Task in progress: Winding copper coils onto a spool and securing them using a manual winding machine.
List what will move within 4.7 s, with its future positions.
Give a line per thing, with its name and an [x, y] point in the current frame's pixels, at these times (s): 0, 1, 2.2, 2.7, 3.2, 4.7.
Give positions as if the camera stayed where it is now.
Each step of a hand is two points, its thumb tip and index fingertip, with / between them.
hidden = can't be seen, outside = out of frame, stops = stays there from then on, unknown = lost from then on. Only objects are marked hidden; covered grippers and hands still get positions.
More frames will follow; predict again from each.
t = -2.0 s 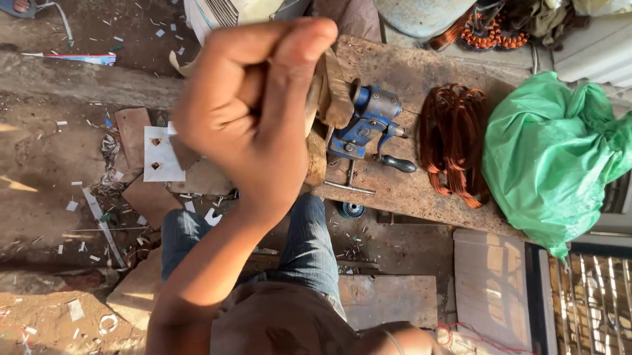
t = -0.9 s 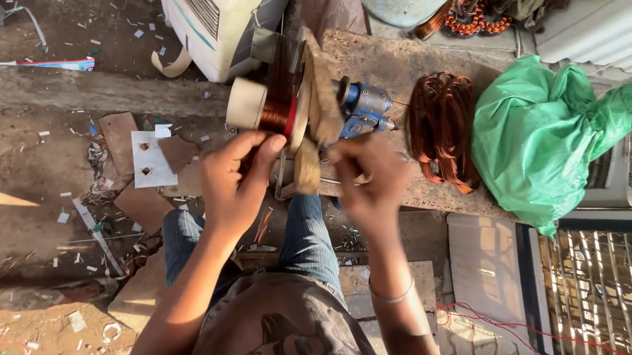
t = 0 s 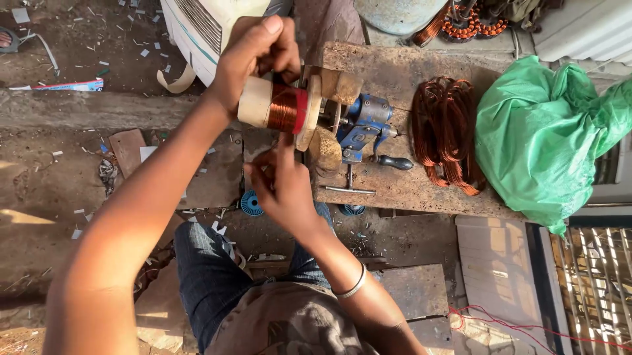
copper wire coil: [283, 108] [252, 72] [296, 227] [217, 195] [303, 213] [289, 225]
wooden winding frame with spools: [324, 110] [311, 73] [320, 87] stops
left hand: [272, 24]/[280, 70] outside/[269, 28] [285, 226]/[283, 220] [288, 205]/[282, 197] [293, 206]/[301, 195] [263, 207]/[258, 196]
right hand: [249, 170]/[284, 123] [255, 118]/[247, 111] [295, 225]/[300, 218] [302, 196]/[303, 194] [318, 177]/[317, 178] [308, 230]/[304, 228]

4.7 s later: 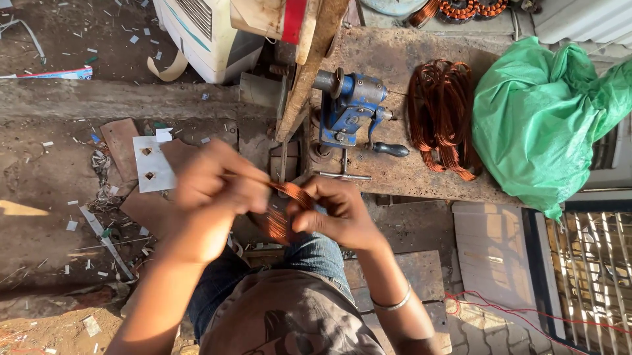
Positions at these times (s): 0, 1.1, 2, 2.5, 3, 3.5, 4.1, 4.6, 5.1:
copper wire coil: hidden hidden hidden hidden [274, 57] [285, 101] [274, 67] [289, 62] [280, 66]
wooden winding frame with spools: [309, 61] [301, 71] [302, 95] [302, 76] [303, 85] [301, 100] [302, 90] [301, 77] [307, 85]
blue crank with black handle: [391, 149] [395, 151] [430, 139] [427, 62] [392, 125] [429, 159] [400, 85] [409, 170] [424, 61]
left hand: [254, 189]/[249, 177] [272, 67]/[270, 43] [261, 207]/[268, 223] [262, 210]/[270, 227] [259, 211]/[267, 229] [265, 214]/[270, 232] [262, 214]/[266, 235] [262, 213]/[266, 231] [267, 213]/[270, 234]
right hand: [302, 213]/[298, 212] [364, 145]/[383, 122] [414, 110]/[412, 96] [444, 24]/[438, 27] [377, 126]/[370, 114] [427, 159]/[414, 148] [390, 78]/[388, 73] [398, 167]/[392, 157] [422, 66]/[415, 51]

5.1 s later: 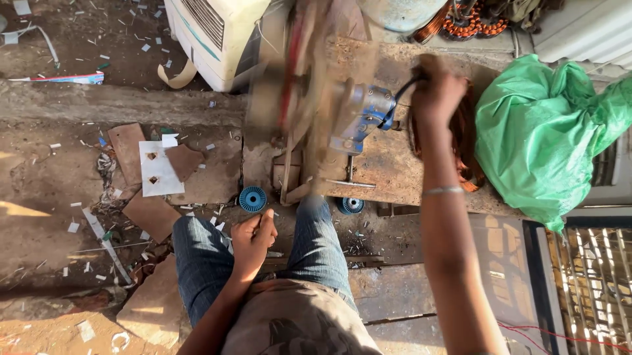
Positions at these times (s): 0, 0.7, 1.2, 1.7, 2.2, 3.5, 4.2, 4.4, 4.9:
copper wire coil: [290, 74] [287, 77] [291, 92] [290, 70] [289, 69] [286, 110] [291, 81] [287, 81] [291, 69]
blue crank with black handle: [428, 75] [430, 170] [409, 90] [414, 179] [414, 82] [391, 170] [400, 122] [392, 169] [430, 77]
right hand: [425, 79]/[419, 65] [422, 163]/[414, 154] [401, 85]/[400, 74] [406, 173]/[402, 157] [410, 81]/[412, 66] [388, 169]/[381, 156] [385, 121]/[389, 113] [386, 170]/[382, 150] [432, 85]/[430, 60]

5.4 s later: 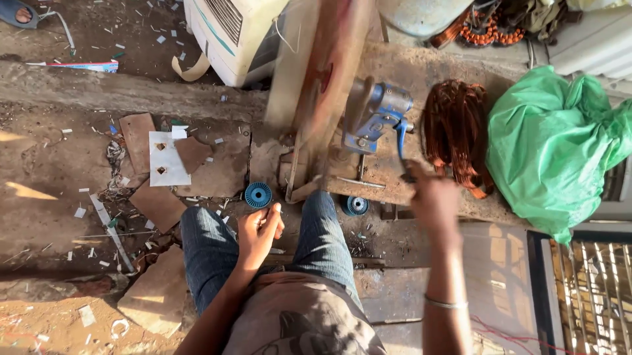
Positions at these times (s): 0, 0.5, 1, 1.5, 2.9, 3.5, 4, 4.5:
copper wire coil: [314, 79] [307, 75] [311, 71] [310, 62] [309, 75] [309, 74] [305, 74] [311, 60]
wooden winding frame with spools: [326, 89] [326, 95] [329, 96] [329, 91] [332, 92] [331, 94] [328, 92] [338, 69]
blue crank with black handle: [421, 177] [422, 95] [453, 158] [410, 133] [459, 82] [443, 169] [419, 94] [403, 145]
left hand: [279, 208]/[281, 224] [282, 208]/[283, 229] [281, 211]/[282, 228] [281, 212]/[281, 230] [281, 210]/[282, 229] [275, 206]/[278, 230] [278, 181]/[270, 211] [286, 163]/[281, 190]
right hand: [420, 175]/[409, 160] [415, 102]/[415, 86] [449, 154]/[447, 135] [398, 131]/[397, 129] [454, 87]/[461, 60] [433, 169]/[431, 143] [414, 90]/[417, 76] [397, 149]/[390, 142]

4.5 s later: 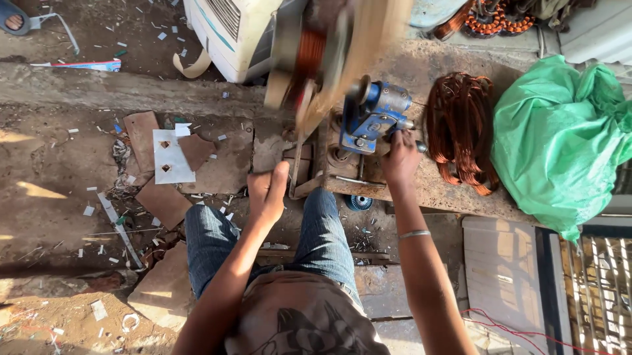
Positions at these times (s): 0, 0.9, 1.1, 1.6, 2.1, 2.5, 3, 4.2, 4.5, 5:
copper wire coil: [308, 57] [306, 84] hidden hidden hidden hidden [300, 84] [305, 82] [300, 79] [302, 77]
wooden winding frame with spools: [338, 64] [338, 93] [350, 76] [347, 81] [344, 87] stops
blue crank with black handle: [405, 142] [407, 156] stops
left hand: [283, 165]/[280, 191] [315, 119]/[319, 95] [324, 86]/[320, 78] [276, 55]/[291, 39] [277, 61]/[280, 54] [276, 59]/[280, 52] [297, 80]/[289, 78] [308, 157]/[313, 160] [305, 103]/[303, 110] [295, 40]/[296, 35]
right hand: [399, 146]/[392, 139] [349, 52]/[349, 32] [306, 96]/[298, 56] [323, 65]/[325, 48] [304, 49]/[299, 40] [315, 47]/[310, 38] [365, 179]/[378, 164] [404, 110]/[418, 108] [373, 113]/[367, 118] [301, 146]/[301, 149]

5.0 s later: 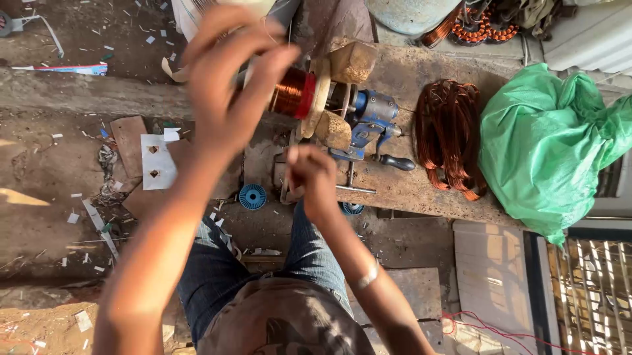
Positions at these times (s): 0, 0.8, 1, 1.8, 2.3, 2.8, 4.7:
copper wire coil: [288, 93] [273, 71] [273, 70] [281, 195] [295, 210] [298, 197] [292, 226]
wooden winding frame with spools: [334, 97] [328, 60] [328, 60] [328, 85] stops
left hand: [280, 56]/[281, 50] [323, 17]/[302, 39] [317, 20]/[299, 35] [269, 146]/[271, 174] [283, 199]/[282, 191] [294, 186]/[289, 185] [285, 193]/[284, 194]
right hand: [291, 156]/[290, 159] [277, 112]/[266, 98] [273, 111]/[261, 100] [285, 186]/[279, 196] [298, 203]/[296, 190] [300, 176]/[307, 183] [310, 187]/[314, 219]

